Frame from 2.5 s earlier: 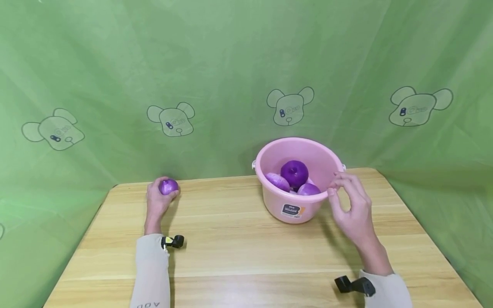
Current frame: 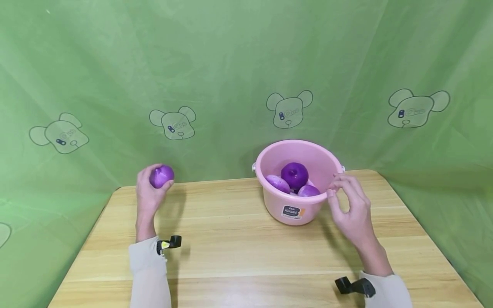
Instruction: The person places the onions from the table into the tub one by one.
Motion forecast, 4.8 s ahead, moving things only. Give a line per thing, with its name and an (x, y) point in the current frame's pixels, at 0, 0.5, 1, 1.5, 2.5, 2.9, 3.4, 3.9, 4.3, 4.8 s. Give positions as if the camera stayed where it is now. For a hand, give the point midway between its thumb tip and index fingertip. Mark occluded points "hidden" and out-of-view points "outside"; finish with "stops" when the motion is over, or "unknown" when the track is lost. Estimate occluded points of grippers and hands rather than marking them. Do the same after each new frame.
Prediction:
purple onion: (162, 177) (161, 174) (160, 172) (160, 170) (169, 167) (173, 167) (177, 167) (180, 166) stops
left hand: (180, 174) (179, 171) (178, 168) (179, 167) (189, 165) (192, 165) (196, 165) (199, 165) unknown

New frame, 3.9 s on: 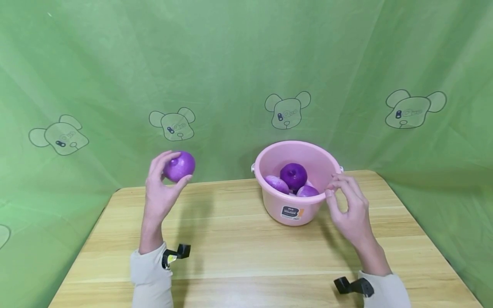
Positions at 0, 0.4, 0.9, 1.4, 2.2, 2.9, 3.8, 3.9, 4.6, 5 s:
purple onion: (180, 167) (181, 167) (183, 167) (187, 167) (193, 167) (200, 168) (207, 168) (207, 168) (210, 169) (213, 169)

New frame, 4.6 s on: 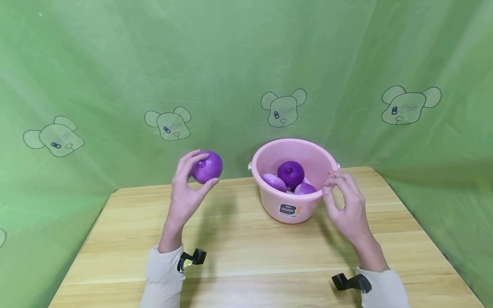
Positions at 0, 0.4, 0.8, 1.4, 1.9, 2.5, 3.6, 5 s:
purple onion: (206, 168) (210, 168) (214, 168) (223, 168) (230, 166) (238, 165) (257, 161) (278, 168)
left hand: (225, 168) (228, 168) (235, 169) (243, 168) (250, 166) (257, 166) (275, 162) (296, 168)

